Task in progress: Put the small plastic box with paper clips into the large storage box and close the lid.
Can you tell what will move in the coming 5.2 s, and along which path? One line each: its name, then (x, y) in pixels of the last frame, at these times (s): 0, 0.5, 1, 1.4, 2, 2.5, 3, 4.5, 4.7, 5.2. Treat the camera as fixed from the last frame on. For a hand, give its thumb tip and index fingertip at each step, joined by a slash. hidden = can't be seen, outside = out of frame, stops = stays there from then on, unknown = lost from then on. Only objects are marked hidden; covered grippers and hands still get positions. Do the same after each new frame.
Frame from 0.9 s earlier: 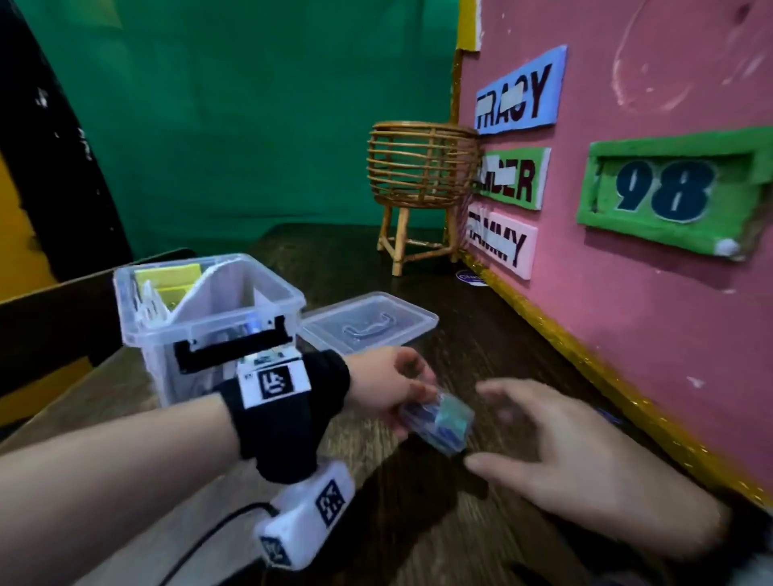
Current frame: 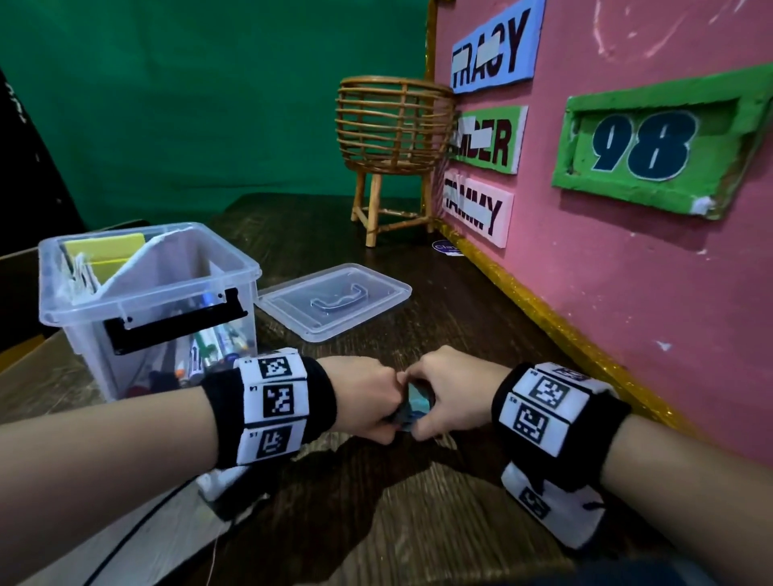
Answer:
small clear plastic box of paper clips: (414, 405) (412, 409) (393, 401) (390, 399) (390, 400) hidden hidden hidden hidden hidden
left hand: (404, 425)/(394, 389) (404, 414)/(420, 377) (376, 340)/(378, 341) (368, 340)/(366, 343) (375, 344)/(374, 344) unknown
right hand: (407, 439)/(407, 401) (466, 361)/(485, 339) (532, 387)/(516, 384) (529, 396)/(532, 398) (396, 376)/(395, 369) unknown

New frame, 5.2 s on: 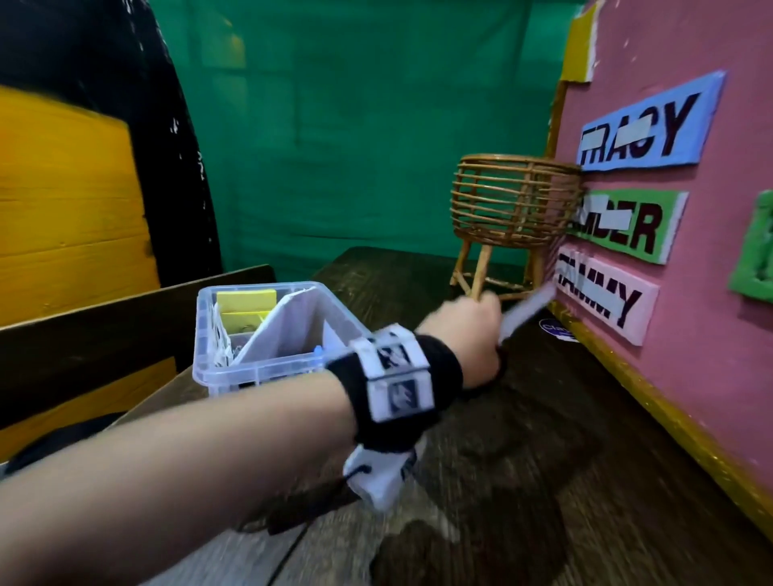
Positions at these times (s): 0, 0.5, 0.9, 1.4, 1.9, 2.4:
clear storage box lid with handle: hidden hidden (290, 324) (301, 325) (304, 332) (304, 333)

